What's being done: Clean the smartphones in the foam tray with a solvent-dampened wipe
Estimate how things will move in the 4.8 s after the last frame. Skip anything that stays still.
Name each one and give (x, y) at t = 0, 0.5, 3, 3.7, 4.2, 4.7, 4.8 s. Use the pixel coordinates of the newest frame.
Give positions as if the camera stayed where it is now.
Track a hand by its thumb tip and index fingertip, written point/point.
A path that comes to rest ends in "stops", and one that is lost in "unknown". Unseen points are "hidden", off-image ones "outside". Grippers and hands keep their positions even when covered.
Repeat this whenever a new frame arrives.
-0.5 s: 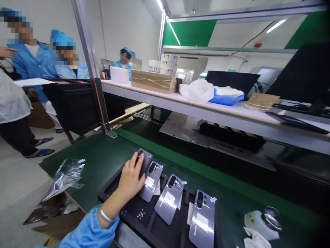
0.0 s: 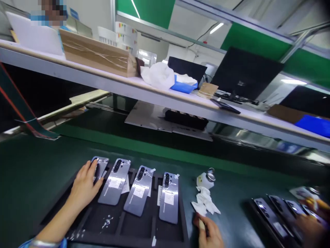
gray smartphone with white label: (96, 174) (90, 179) stops
reddish-brown cloth: (197, 220) (198, 206) (227, 213) stops
clear protective film: (170, 196) (170, 196) (170, 196) (169, 191) (173, 213) outside (174, 225)
clear protective film: (98, 170) (91, 179) stops
left hand: (101, 174)/(96, 161) outside/(182, 241) outside/(173, 230) (161, 241)/(172, 211) (163, 238)/(175, 220) (165, 236)/(167, 241) unknown
right hand: (200, 222)/(199, 218) (195, 205)/(194, 200) unknown

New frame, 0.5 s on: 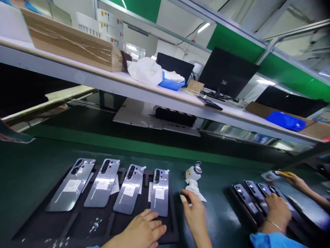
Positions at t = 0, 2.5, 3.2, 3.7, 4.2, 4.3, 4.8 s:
reddish-brown cloth: (187, 197) (211, 200) stops
clear protective film: (160, 192) (160, 192) (160, 186) (163, 206) (168, 239) (164, 218) (133, 210)
left hand: (156, 246)/(171, 232) (155, 241)/(163, 223) (152, 234)/(162, 205) (154, 231)/(165, 213) (155, 229)/(158, 234) unknown

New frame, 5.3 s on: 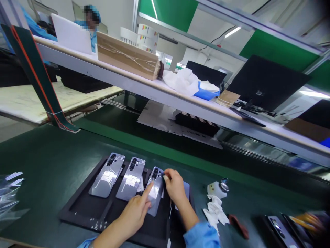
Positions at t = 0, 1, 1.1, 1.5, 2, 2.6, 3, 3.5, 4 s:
pile of clear plastic films: (9, 198) (9, 198) (9, 198) (9, 198) (9, 198) (9, 198) (9, 198) outside outside
clear protective film: (155, 187) (124, 206) (128, 198) hidden hidden hidden hidden hidden hidden
clear protective film: (131, 178) (131, 178) (131, 178) (128, 196) (110, 234) hidden hidden hidden hidden
clear protective film: (108, 174) (108, 174) (108, 174) (108, 174) (108, 174) (105, 192) (105, 199) hidden hidden
left hand: (148, 203)/(152, 184) (119, 203)/(126, 204) (123, 194)/(128, 196) (120, 198)/(127, 179) (110, 213)/(116, 216) (98, 187)/(101, 167) (101, 191)/(110, 186) outside outside
right hand: (167, 179)/(164, 176) (154, 177)/(151, 170) (149, 167)/(148, 161) (131, 208)/(124, 208) (136, 182)/(132, 175) (111, 188)/(108, 189) (121, 193)/(109, 177) (128, 190)/(113, 178) (130, 191)/(115, 178)

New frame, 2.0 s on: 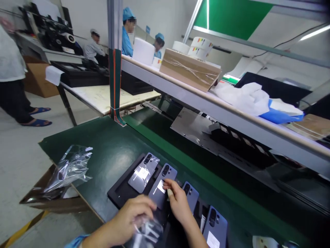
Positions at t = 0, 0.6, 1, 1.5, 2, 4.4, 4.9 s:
clear protective film: (144, 172) (140, 187) (140, 193) hidden hidden hidden hidden
left hand: (149, 211)/(152, 216) (136, 180)/(141, 162) (139, 185)/(146, 183) (69, 161)/(62, 151) (67, 166)/(62, 162) unknown
right hand: (168, 189)/(164, 180) (148, 186)/(145, 185) (154, 194)/(147, 174) (158, 193)/(146, 175) (159, 194)/(148, 176) outside outside

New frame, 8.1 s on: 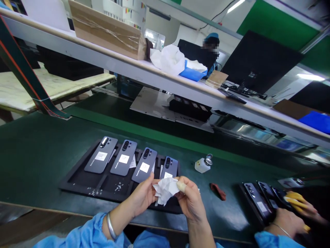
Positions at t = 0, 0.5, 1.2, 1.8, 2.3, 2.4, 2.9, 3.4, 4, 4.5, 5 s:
white wipe: (164, 190) (161, 195) (160, 188) (163, 190) (161, 188) (161, 188) (159, 188) (158, 186) (161, 185) (148, 180) (135, 175)
white wipe: (168, 190) (163, 195) (163, 187) (165, 192) (163, 191) (163, 191) (179, 189) (164, 205) (170, 200) (161, 192) (151, 185)
left hand: (156, 173)/(167, 184) (159, 194)/(163, 181) (153, 176)/(165, 183) (160, 194)/(164, 179) (158, 186)/(161, 176) (157, 186)/(161, 176) (158, 184)/(159, 175) (158, 183)/(158, 172) (154, 181)/(158, 173) unknown
right hand: (178, 184)/(181, 191) (171, 186)/(177, 192) (164, 200)/(161, 200) (171, 190)/(170, 190) (179, 187)/(178, 180) (173, 188)/(172, 183) (184, 187)/(185, 185) (165, 190)/(164, 191) (174, 185)/(172, 187) unknown

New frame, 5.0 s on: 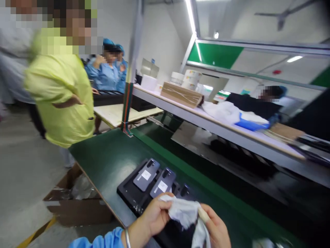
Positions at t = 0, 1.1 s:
white wipe: (200, 233) outside
left hand: (173, 207)/(172, 197) (176, 208)/(181, 204)
right hand: (199, 213)/(196, 212) (204, 219)/(199, 217)

